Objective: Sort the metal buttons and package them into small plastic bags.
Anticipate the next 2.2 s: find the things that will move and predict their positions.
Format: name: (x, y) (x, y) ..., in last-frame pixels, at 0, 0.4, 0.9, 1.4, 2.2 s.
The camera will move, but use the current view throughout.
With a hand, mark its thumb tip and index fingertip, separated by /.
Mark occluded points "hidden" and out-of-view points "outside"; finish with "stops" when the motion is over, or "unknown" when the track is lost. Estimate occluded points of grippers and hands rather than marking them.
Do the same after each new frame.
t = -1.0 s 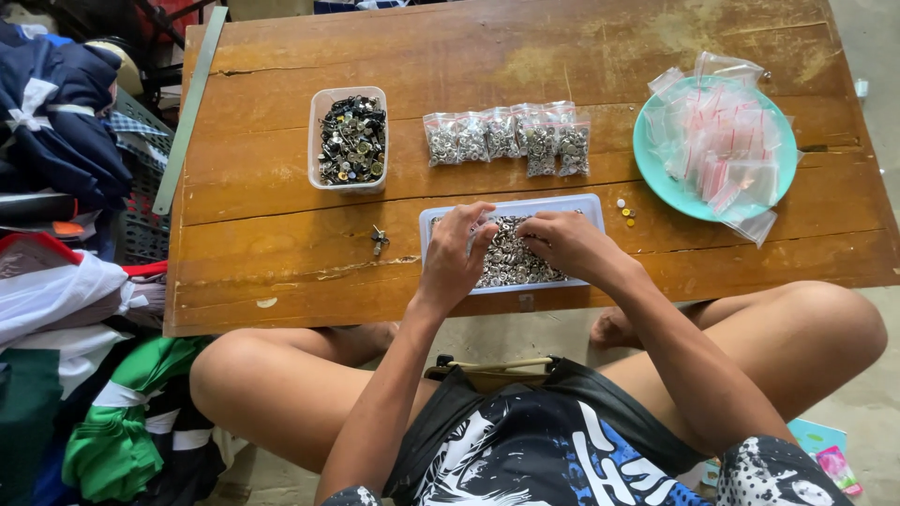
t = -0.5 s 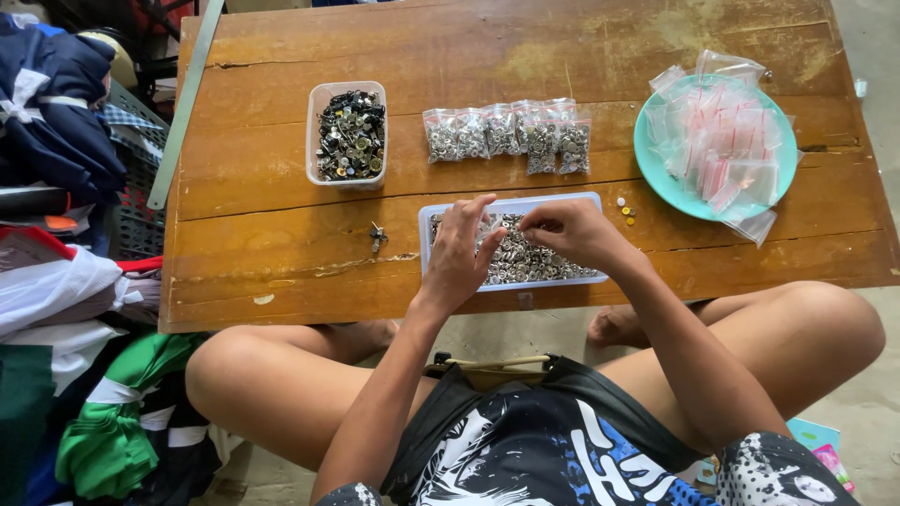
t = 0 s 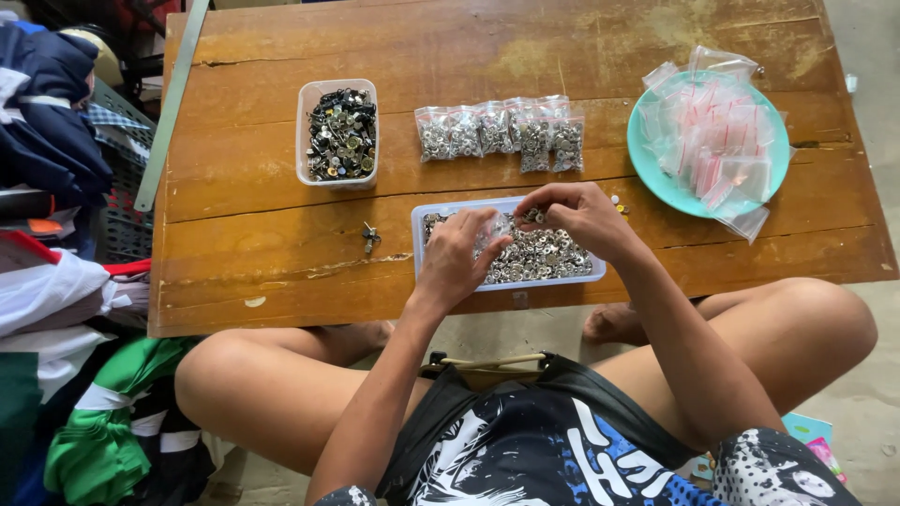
pinch of silver metal buttons: (533, 216) (521, 218) (516, 223) hidden hidden
right hand: (545, 217)/(518, 205) (530, 220)/(511, 205) (518, 220)/(502, 209) (515, 225)/(503, 211) (503, 244)/(492, 235)

